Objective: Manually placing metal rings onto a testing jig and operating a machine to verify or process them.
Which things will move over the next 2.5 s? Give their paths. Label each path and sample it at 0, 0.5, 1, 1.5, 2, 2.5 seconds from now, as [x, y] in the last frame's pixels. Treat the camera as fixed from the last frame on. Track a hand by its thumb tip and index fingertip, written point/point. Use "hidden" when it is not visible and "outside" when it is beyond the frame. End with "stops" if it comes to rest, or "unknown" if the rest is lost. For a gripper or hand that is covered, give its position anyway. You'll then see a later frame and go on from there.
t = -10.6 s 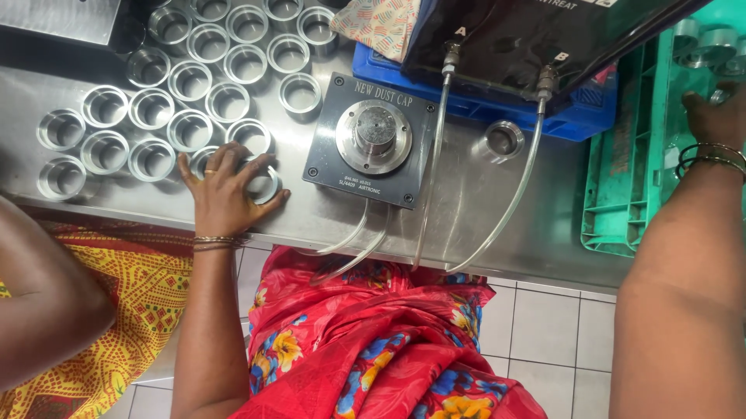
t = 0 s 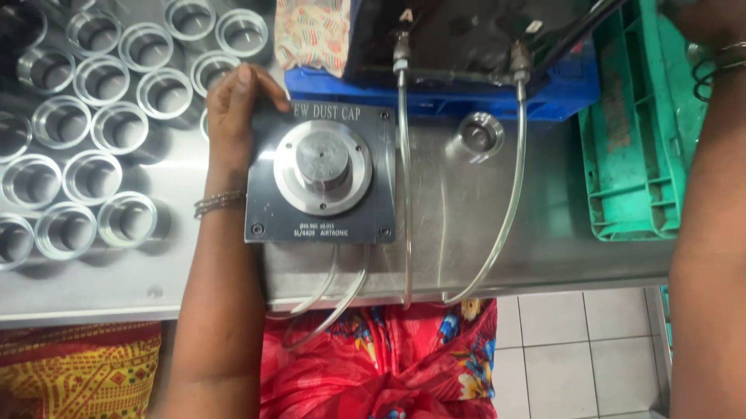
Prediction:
shiny metal ring: hidden hidden hidden [280, 169] [311, 160] [313, 163]
left hand: [242, 68]/[276, 95] [229, 58]/[264, 93] [210, 65]/[267, 89] [178, 91]/[252, 100] [365, 201]/[313, 116] [347, 196]/[303, 125]

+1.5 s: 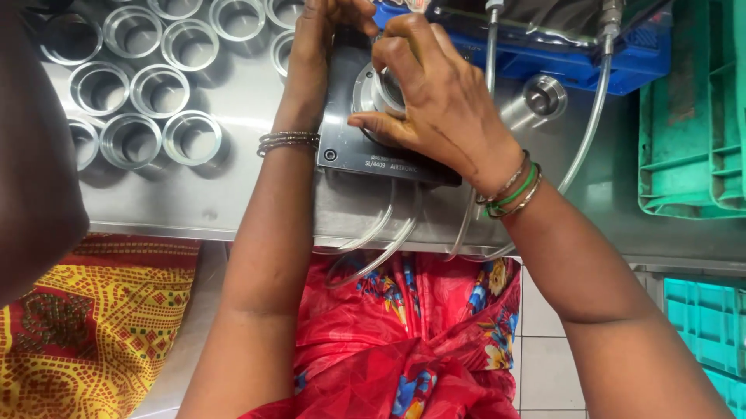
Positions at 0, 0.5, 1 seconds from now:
shiny metal ring: [399, 86] [432, 80] [431, 85]
left hand: outside/[366, 16] [475, 131]/[446, 32] [453, 126]/[431, 42]

